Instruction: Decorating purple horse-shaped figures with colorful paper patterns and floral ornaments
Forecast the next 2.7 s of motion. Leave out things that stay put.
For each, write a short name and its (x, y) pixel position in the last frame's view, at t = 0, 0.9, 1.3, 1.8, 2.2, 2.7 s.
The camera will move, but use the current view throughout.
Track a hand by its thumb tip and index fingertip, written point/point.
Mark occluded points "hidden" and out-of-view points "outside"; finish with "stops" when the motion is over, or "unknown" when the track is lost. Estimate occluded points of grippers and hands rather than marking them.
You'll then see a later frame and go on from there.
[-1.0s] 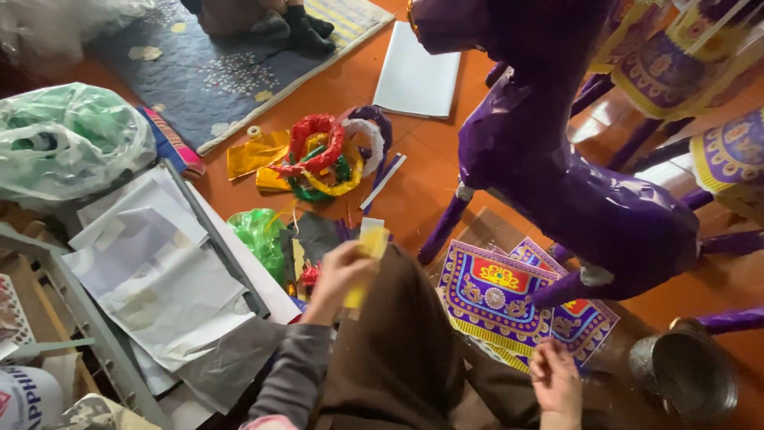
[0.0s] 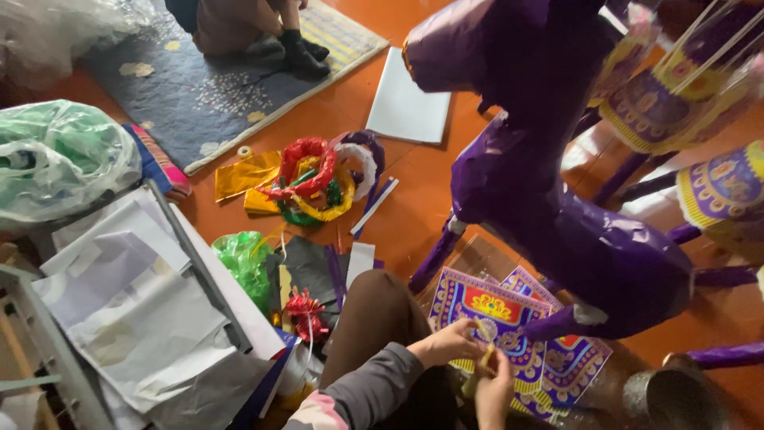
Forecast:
gold paper cutout: (482, 358) (461, 362) (466, 336) (483, 340) stops
left hand: (485, 352)/(485, 331) (472, 316)/(475, 318) (469, 293)/(470, 294) (482, 320)/(491, 307) stops
right hand: (479, 360)/(491, 350) (464, 365)/(466, 353) (470, 346)/(476, 338) (483, 338)/(487, 332) (487, 339)/(491, 334) (468, 368)/(475, 346)

